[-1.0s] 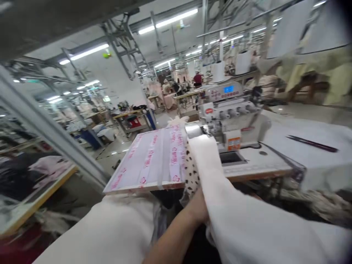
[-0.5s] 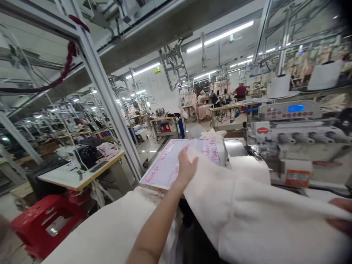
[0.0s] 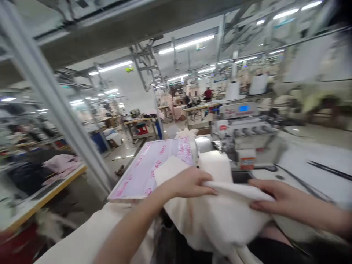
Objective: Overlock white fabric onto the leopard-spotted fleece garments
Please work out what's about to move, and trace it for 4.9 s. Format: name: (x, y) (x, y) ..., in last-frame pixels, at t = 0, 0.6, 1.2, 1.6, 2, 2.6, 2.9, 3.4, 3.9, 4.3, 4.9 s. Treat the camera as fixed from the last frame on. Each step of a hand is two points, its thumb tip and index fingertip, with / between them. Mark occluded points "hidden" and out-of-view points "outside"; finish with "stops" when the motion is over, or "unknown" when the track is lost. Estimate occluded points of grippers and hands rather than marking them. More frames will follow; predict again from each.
white fleece garment with leopard-spotted layer: (217, 209) (208, 193) (206, 188) (211, 189) (211, 184) (215, 182) (215, 183) (217, 187) (218, 188) (219, 186) (221, 182)
left hand: (219, 195)/(213, 194) (211, 160)/(208, 148) (218, 152)/(213, 152) (222, 152)/(214, 154) (221, 151)/(214, 155) (221, 152)/(215, 155) (221, 152)/(215, 155) (221, 157)/(222, 156) (228, 165)/(224, 153) (228, 158)/(222, 153) (221, 156)/(217, 150)
right hand: (254, 198)/(258, 200) (227, 159)/(229, 157) (227, 245)/(216, 236) (237, 203)/(231, 205) (229, 195)/(239, 203) (230, 201)/(241, 215) (231, 200)/(242, 214) (231, 201)/(242, 215) (236, 199)/(247, 212) (238, 192)/(253, 205) (251, 194)/(269, 207)

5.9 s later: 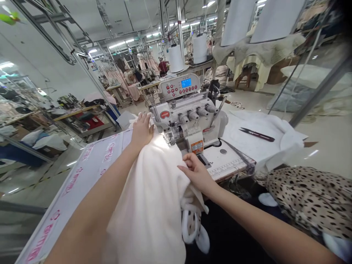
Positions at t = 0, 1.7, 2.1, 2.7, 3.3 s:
white fleece garment with leopard-spotted layer: (151, 194) (156, 188) (155, 221) (154, 223) (160, 231)
left hand: (153, 127)/(149, 117) (100, 190)/(98, 177) outside outside outside

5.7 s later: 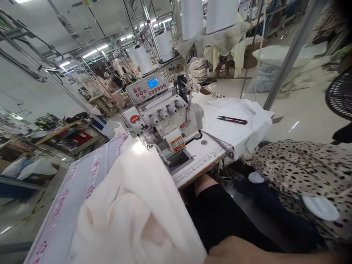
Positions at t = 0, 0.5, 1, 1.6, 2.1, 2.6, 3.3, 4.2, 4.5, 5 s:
white fleece garment with leopard-spotted layer: hidden (132, 203) (141, 196) (141, 190) (132, 182) (125, 170) (128, 196) (145, 185) stops

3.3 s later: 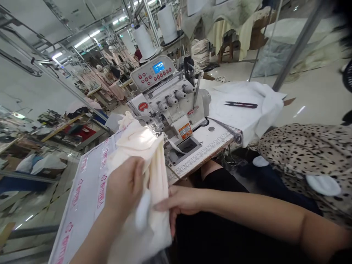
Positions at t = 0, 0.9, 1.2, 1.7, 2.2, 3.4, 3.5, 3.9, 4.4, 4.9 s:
white fleece garment with leopard-spotted layer: (144, 180) (158, 170) (160, 170) (157, 172) (147, 169) (142, 163) (141, 163) (143, 160) (142, 163) (149, 168)
left hand: (145, 164)/(144, 163) (155, 147)/(158, 142) (159, 150)/(162, 143) (161, 145)/(162, 141) (122, 184)/(124, 181) (169, 176)/(175, 166) (167, 170)/(172, 161) (160, 174)/(165, 173) (147, 208)/(161, 191) (175, 203)/(187, 189)
right hand: (158, 206)/(153, 210) (172, 151)/(171, 157) (172, 151)/(171, 156) (167, 154)/(170, 158) (175, 185)/(172, 187) (178, 172)/(181, 179) (176, 167)/(178, 173) (173, 176)/(173, 177) (147, 184)/(148, 189) (186, 180)/(184, 188)

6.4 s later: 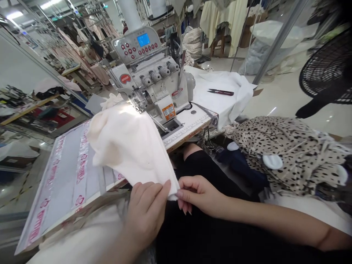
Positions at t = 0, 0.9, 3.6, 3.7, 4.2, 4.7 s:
white fleece garment with leopard-spotted layer: (129, 147) (131, 146) (122, 126) (121, 122) (123, 126) (114, 120)
left hand: (158, 195)/(168, 183) (171, 194)/(177, 191) unknown
right hand: (176, 193)/(180, 200) (183, 179)/(187, 196) (169, 155)/(170, 157) (165, 153)/(167, 157) (170, 147)/(170, 152) (161, 130)/(159, 137)

